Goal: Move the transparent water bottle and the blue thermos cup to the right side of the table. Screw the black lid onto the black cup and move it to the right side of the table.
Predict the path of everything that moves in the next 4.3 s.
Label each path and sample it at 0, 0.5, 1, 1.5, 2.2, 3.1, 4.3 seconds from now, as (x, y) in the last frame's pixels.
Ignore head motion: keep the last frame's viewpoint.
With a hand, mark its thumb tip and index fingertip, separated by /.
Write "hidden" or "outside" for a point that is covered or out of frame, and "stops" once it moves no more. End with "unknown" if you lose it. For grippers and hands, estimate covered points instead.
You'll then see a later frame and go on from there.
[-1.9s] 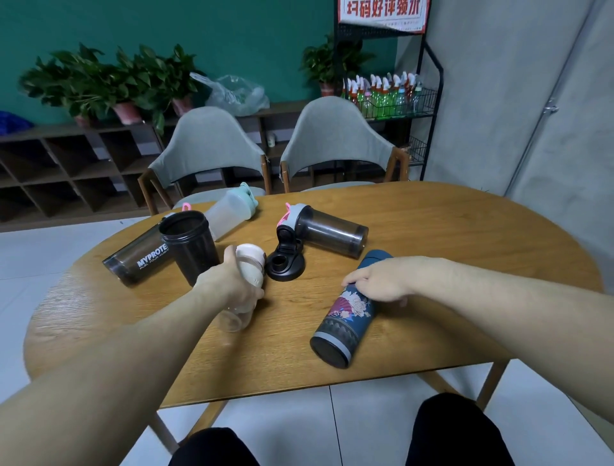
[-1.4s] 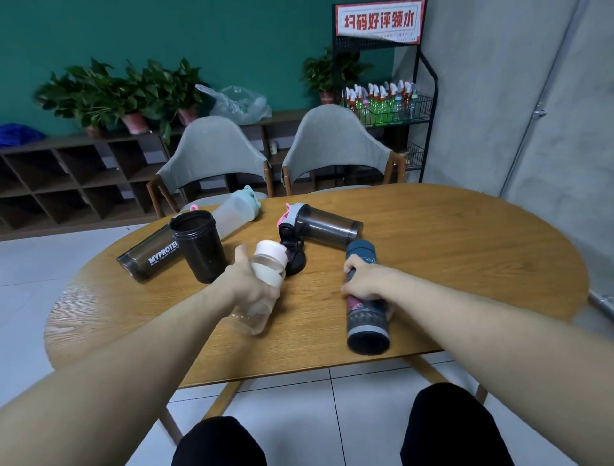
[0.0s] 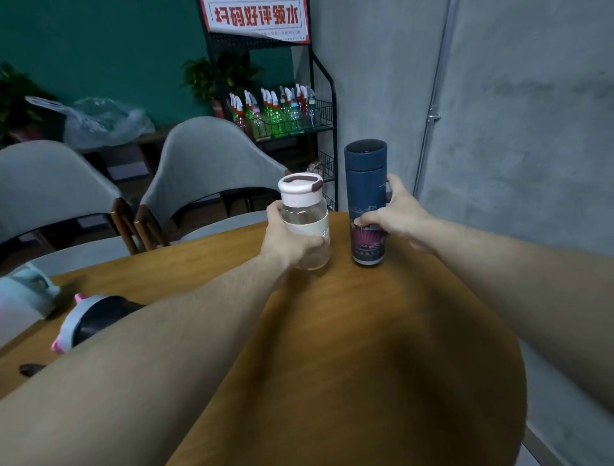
transparent water bottle with white lid and sleeve: (306, 223) (318, 215) stops
blue thermos with floral print: (366, 202) (358, 190) (357, 195) stops
black flip-top lid: (80, 401) (80, 401) (80, 401) (80, 401) (80, 401) (70, 400) outside
left hand: (329, 241)/(288, 202) (337, 232)/(299, 200) (330, 245)/(287, 215) (184, 288)/(180, 287) outside outside outside
right hand: (354, 222)/(375, 175) (351, 209)/(364, 173) (362, 223)/(379, 211) (264, 281)/(275, 267) outside/(51, 345) outside/(92, 356) outside

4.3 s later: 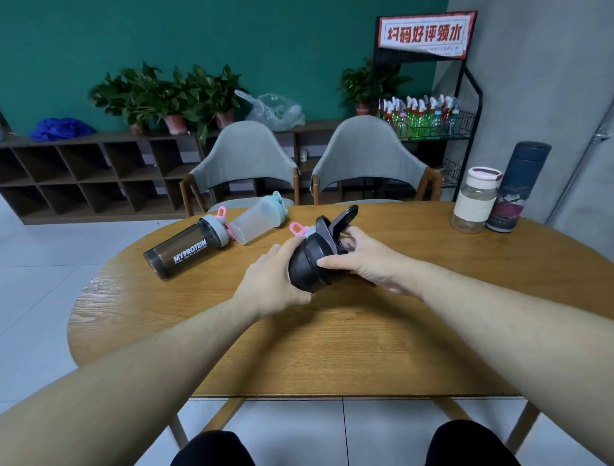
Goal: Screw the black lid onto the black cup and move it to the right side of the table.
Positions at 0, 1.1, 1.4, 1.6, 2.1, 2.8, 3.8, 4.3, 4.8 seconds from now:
black cup: (300, 271) (300, 266) (294, 264) (299, 267) (300, 264) (311, 252) (297, 273) (311, 267) (304, 264)
black flip-top lid: (329, 250) (333, 262) (330, 254) (335, 262) (333, 245) (345, 234) (341, 254) (338, 254) (335, 248)
left hand: (315, 299)/(303, 236) (309, 291)/(307, 230) (303, 288)/(302, 229) (301, 291)/(307, 232) (316, 290)/(313, 227) (324, 275)/(322, 213) (325, 293)/(325, 219) (333, 291)/(331, 242) (325, 294)/(313, 230)
right hand: (317, 263)/(325, 235) (308, 231)/(325, 274) (314, 253)/(313, 206) (317, 258)/(319, 234) (349, 270)/(324, 222) (345, 199)/(364, 197) (333, 288)/(323, 229) (324, 279)/(329, 229) (362, 226)/(349, 217)

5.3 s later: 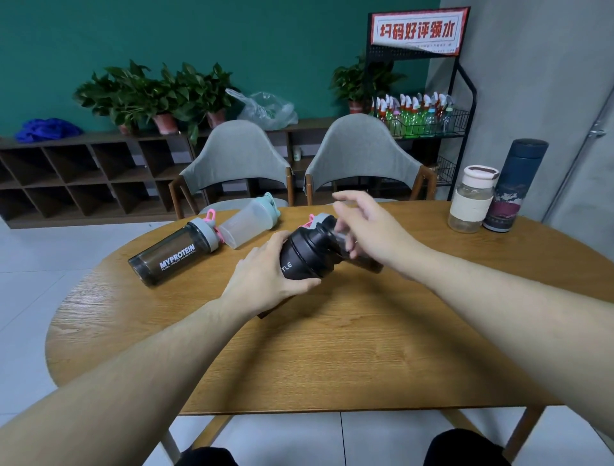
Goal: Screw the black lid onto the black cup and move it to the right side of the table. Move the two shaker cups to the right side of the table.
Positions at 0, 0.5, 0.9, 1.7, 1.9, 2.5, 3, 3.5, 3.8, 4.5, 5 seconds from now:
black cup: (291, 269) (282, 257) (291, 245) (437, 221) (473, 222) (494, 225) (488, 223) stops
black flip-top lid: (319, 244) (298, 221) (298, 206) (443, 178) (479, 186) (499, 190) (502, 186) stops
dark shaker with grey and pink lid: (349, 250) (340, 242) (343, 241) (510, 221) (548, 219) (542, 212) (545, 205) stops
dark MYPROTEIN shaker with grey and pink lid: (175, 251) (175, 251) (175, 251) (175, 251) (175, 251) (175, 251) (175, 251) (175, 251) (175, 251) (195, 258) (191, 259)
frosted shaker with teal lid: (248, 221) (248, 221) (248, 221) (248, 221) (248, 221) (248, 221) (248, 221) (248, 221) (248, 221) (250, 225) (261, 229)
left hand: (322, 283)/(294, 233) (306, 249)/(281, 222) (309, 235)/(285, 215) (461, 206)/(423, 187) (498, 212)/(458, 193) (517, 213)/(476, 198) (495, 230)/(452, 209) (333, 245)/(317, 231) (240, 246)/(222, 226) (189, 260)/(175, 232) (191, 254)/(174, 232)
right hand: (336, 206)/(331, 196) (328, 252)/(342, 218) (326, 249)/(342, 221) (493, 221)/(520, 201) (529, 221)/(559, 204) (528, 212)/(552, 199) (523, 262)/(537, 251) (372, 239)/(384, 226) (287, 224)/(312, 227) (227, 203)/(271, 201) (244, 220)/(270, 216)

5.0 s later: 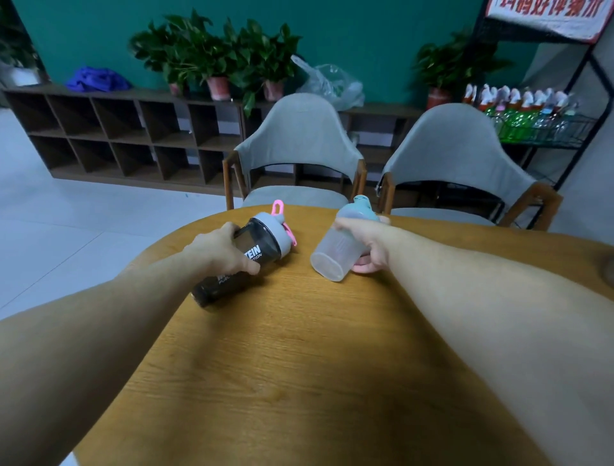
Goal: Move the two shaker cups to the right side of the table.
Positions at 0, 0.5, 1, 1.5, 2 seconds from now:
dark MYPROTEIN shaker with grey and pink lid: (244, 258) (335, 236) (544, 276) outside outside
frosted shaker with teal lid: (343, 241) (471, 255) outside outside outside
left hand: (262, 269)/(240, 232) (410, 269)/(361, 218) outside outside outside
right hand: (334, 231)/(365, 229) (470, 267)/(496, 241) outside outside outside

